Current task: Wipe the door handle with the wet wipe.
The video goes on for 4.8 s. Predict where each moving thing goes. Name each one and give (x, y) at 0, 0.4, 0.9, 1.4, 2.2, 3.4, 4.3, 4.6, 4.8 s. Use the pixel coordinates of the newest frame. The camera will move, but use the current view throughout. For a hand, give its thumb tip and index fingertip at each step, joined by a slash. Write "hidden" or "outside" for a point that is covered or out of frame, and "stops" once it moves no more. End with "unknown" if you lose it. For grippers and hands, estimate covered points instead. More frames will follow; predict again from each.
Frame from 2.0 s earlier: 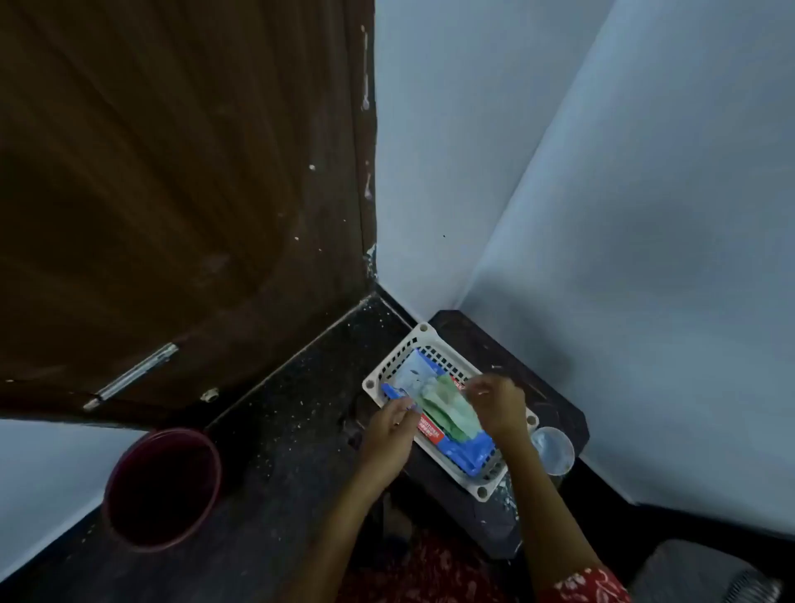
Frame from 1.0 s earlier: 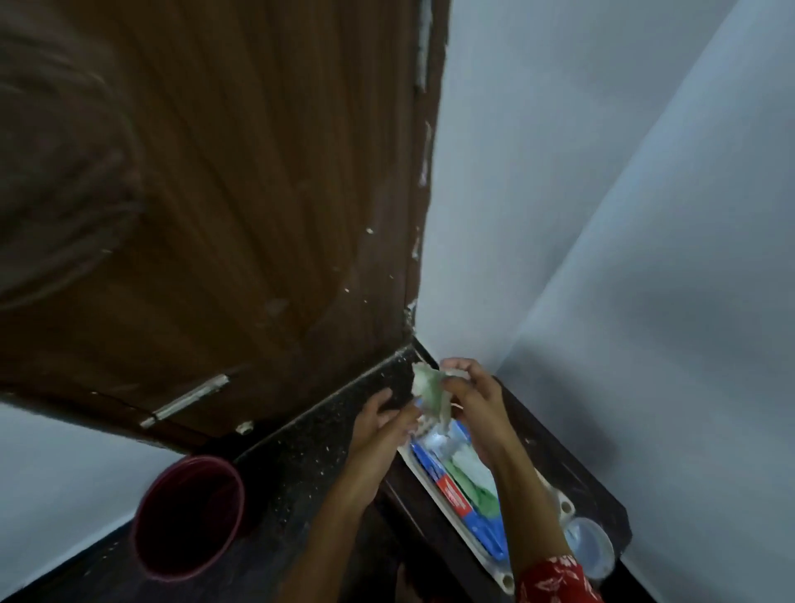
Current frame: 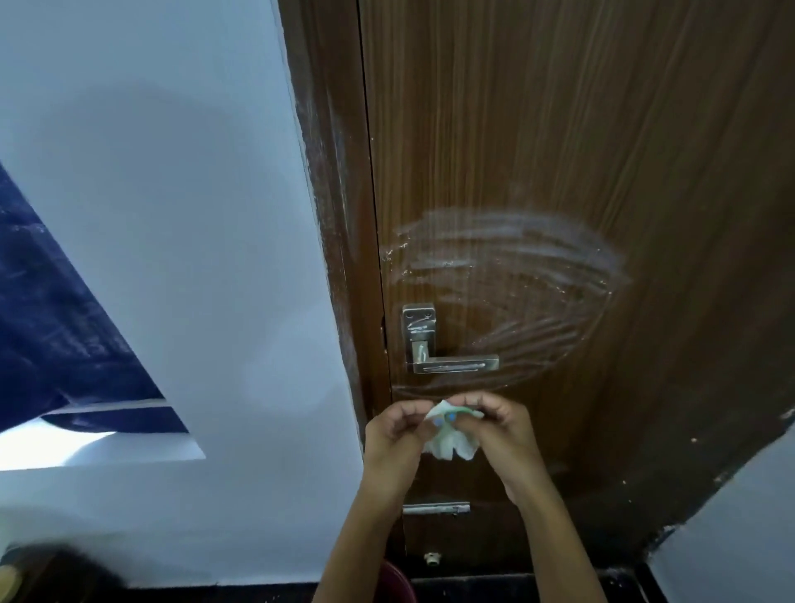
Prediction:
white and green wet wipe: (452, 433) (473, 372) (453, 361) (467, 370) (432, 353) (413, 343) (402, 363) (404, 357) (402, 354)
left hand: (436, 421)/(440, 409) (374, 370)/(426, 380) (367, 364)/(421, 370) (367, 362)/(424, 372) (365, 364)/(420, 372) (378, 367)/(414, 373) (357, 364)/(394, 367) (364, 363)/(400, 368) (365, 364)/(402, 369)
right hand: (450, 418)/(445, 402) (488, 379)/(501, 360) (448, 376)/(449, 362) (468, 375)/(470, 360) (427, 374)/(434, 351) (409, 341)/(413, 336) (406, 362)/(400, 355) (410, 363)/(408, 356) (407, 355)/(408, 345)

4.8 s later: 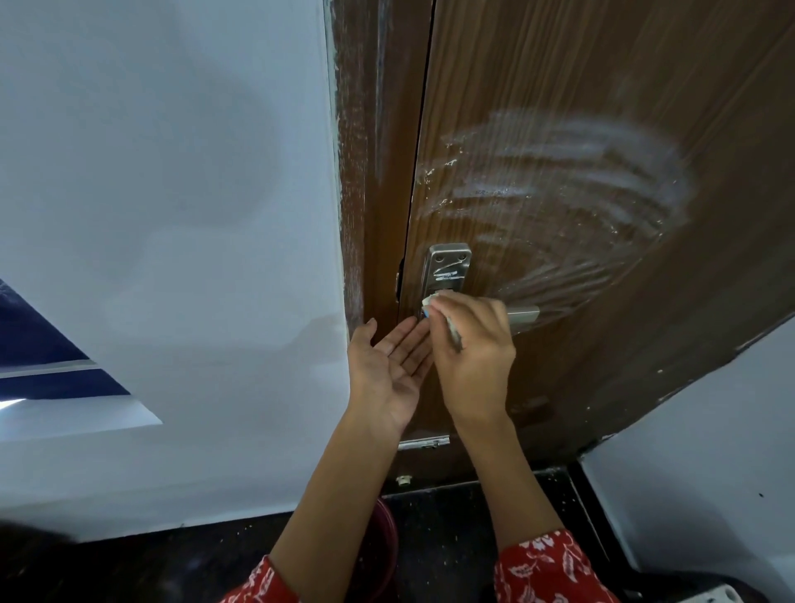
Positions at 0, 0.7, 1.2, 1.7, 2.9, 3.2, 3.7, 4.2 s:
white and green wet wipe: (439, 310) (500, 328) (476, 333) (492, 327) (442, 314) (425, 283) (458, 259) (422, 257)
left hand: (378, 318)/(419, 322) (380, 318)/(424, 317) (384, 307)/(430, 310) (384, 312)/(430, 313) (378, 307)/(424, 317) stops
right hand: (435, 308)/(437, 296) (502, 322)/(509, 309) (479, 335)/(480, 324) (497, 331)/(498, 319) (457, 309)/(443, 293) (432, 298)/(423, 280) (465, 274)/(462, 258) (436, 261)/(425, 245)

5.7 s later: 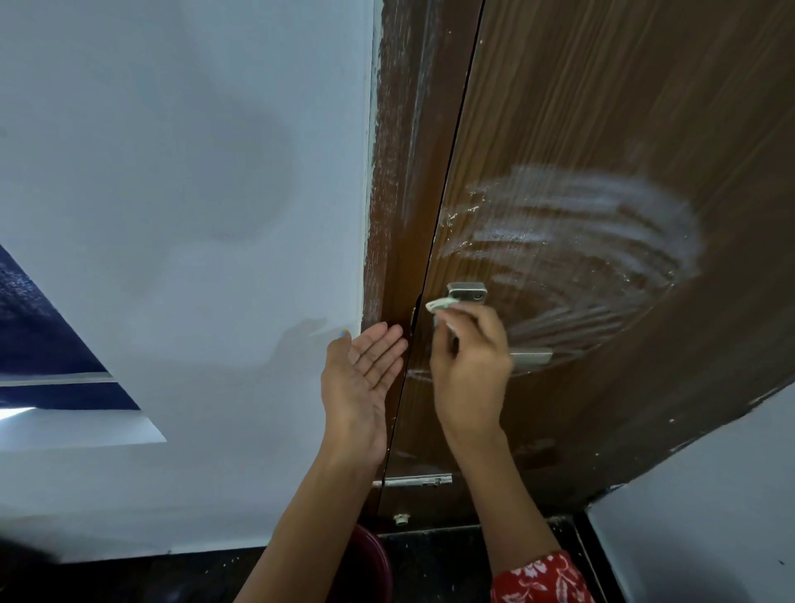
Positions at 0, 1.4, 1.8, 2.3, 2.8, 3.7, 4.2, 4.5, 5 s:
white and green wet wipe: (441, 305) (429, 333) (437, 354) (444, 374) (441, 370) (514, 303) (489, 305) (488, 317) (487, 338)
left hand: (346, 334)/(389, 323) (335, 323)/(377, 308) (337, 326)/(379, 311) (396, 328)/(428, 324) (388, 329)/(424, 325) (415, 335)/(441, 330) (421, 335)/(447, 332) (419, 336)/(446, 331) (414, 336)/(447, 333)
right hand: (442, 322)/(442, 309) (391, 387)/(427, 336) (396, 394)/(436, 348) (432, 381)/(458, 357) (439, 371)/(453, 362) (509, 312)/(515, 292) (480, 311)/(478, 305) (474, 324)/(476, 352) (490, 351)/(488, 335)

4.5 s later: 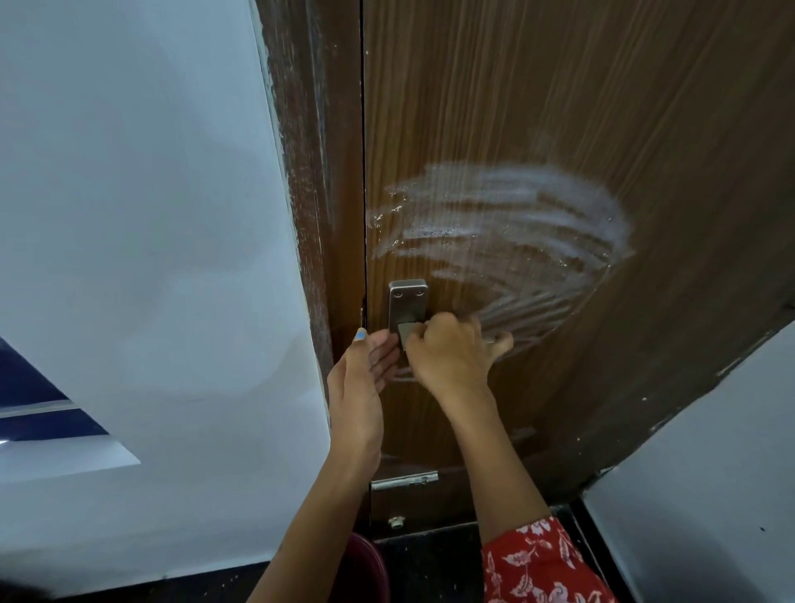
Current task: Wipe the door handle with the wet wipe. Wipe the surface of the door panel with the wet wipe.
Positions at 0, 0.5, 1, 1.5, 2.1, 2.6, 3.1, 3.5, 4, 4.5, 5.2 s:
white and green wet wipe: (429, 311) (427, 332) (480, 333) (442, 330) (450, 170) (377, 206) (432, 240) (413, 230) (459, 234) (431, 239) (489, 187)
left hand: (361, 335)/(392, 329) (358, 336)/(392, 330) (356, 335)/(387, 329) (382, 330)/(407, 330) (324, 100)/outside (303, 101)/outside (308, 100)/(266, 6) (309, 99)/(266, 4) (304, 98)/(264, 1) (315, 55)/outside (314, 69)/outside
right hand: (419, 320)/(421, 347) (429, 344)/(429, 328) (463, 353)/(465, 333) (445, 341)/(436, 322) (446, 188)/(446, 160) (371, 234)/(358, 212) (415, 266)/(421, 239) (385, 268)/(396, 233) (431, 282)/(449, 236) (437, 255)/(431, 232) (501, 193)/(503, 166)

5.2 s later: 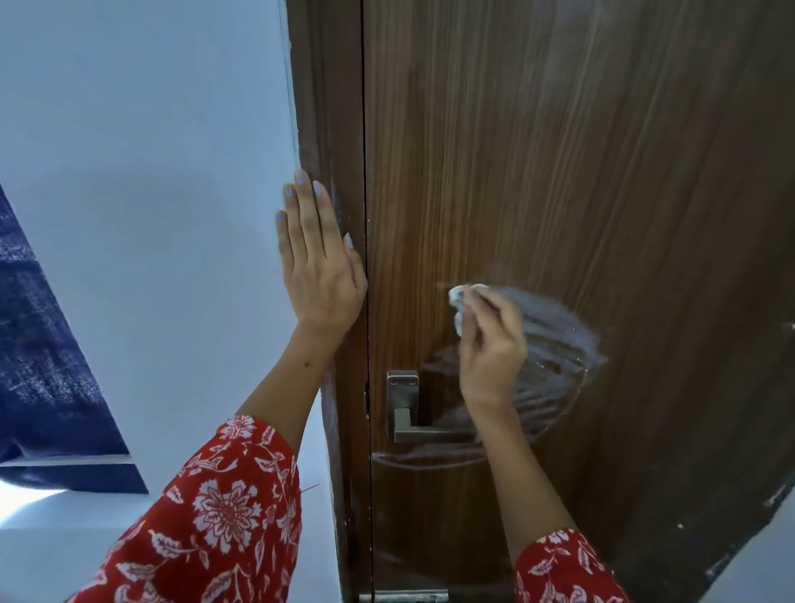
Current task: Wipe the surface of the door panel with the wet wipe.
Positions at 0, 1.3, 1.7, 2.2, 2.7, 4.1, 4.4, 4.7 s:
white and green wet wipe: (461, 302) (526, 288) (483, 303) (525, 272) (490, 301) (443, 335) (449, 345) (451, 355)
left hand: (336, 230)/(309, 187) (351, 243)/(329, 195) (352, 244)/(329, 196) (351, 243)/(329, 197) (350, 244)/(328, 197) (354, 259)/(339, 212) stops
right hand: (469, 307)/(471, 288) (506, 312)/(519, 278) (481, 314)/(486, 293) (529, 283)/(539, 260) (487, 303)/(500, 288) (445, 354)/(441, 336) (449, 366)/(449, 344) (451, 374)/(451, 349)

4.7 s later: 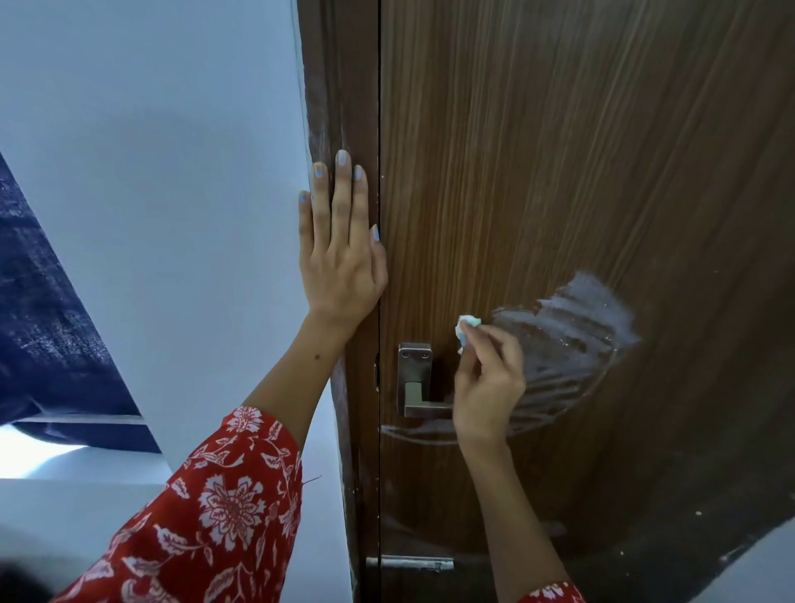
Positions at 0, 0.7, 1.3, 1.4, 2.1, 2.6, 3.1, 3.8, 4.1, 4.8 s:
white and green wet wipe: (467, 328) (513, 302) (544, 297) (512, 301) (555, 295) (581, 265) (591, 292) (611, 311) (636, 316) (626, 336)
left hand: (363, 223)/(350, 168) (364, 221)/(348, 167) (379, 232)/(358, 181) (379, 231)/(358, 180) (382, 234)/(368, 183) stops
right hand: (466, 348)/(467, 322) (507, 321)/(516, 293) (546, 312)/(548, 296) (516, 321)/(514, 301) (553, 320)/(560, 291) (544, 293)/(588, 262) (549, 305)/(598, 286) (582, 327)/(623, 304) (625, 329)/(648, 311) (624, 346)/(633, 330)

